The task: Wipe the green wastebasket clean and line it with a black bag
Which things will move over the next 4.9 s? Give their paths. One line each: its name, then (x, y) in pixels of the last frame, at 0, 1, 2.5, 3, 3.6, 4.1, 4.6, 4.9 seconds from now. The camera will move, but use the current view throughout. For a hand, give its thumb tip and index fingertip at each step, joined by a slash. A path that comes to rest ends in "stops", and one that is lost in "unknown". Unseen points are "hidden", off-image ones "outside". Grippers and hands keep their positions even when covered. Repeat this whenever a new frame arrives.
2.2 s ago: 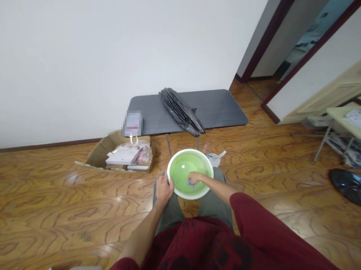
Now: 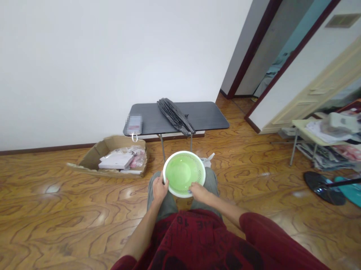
small blue-gray wiping cloth: (190, 189) (187, 190) (179, 186) (162, 166) (179, 149) (165, 159) (187, 169) (199, 175)
right hand: (194, 190)/(191, 192) (192, 191)/(187, 193) (182, 185)/(179, 187) (164, 168)/(160, 167) (182, 153)/(177, 151) (167, 162)/(165, 161) unknown

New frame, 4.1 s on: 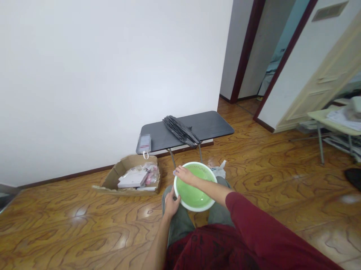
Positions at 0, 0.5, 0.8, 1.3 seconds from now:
small blue-gray wiping cloth: (175, 173) (199, 181) (212, 185) (196, 205)

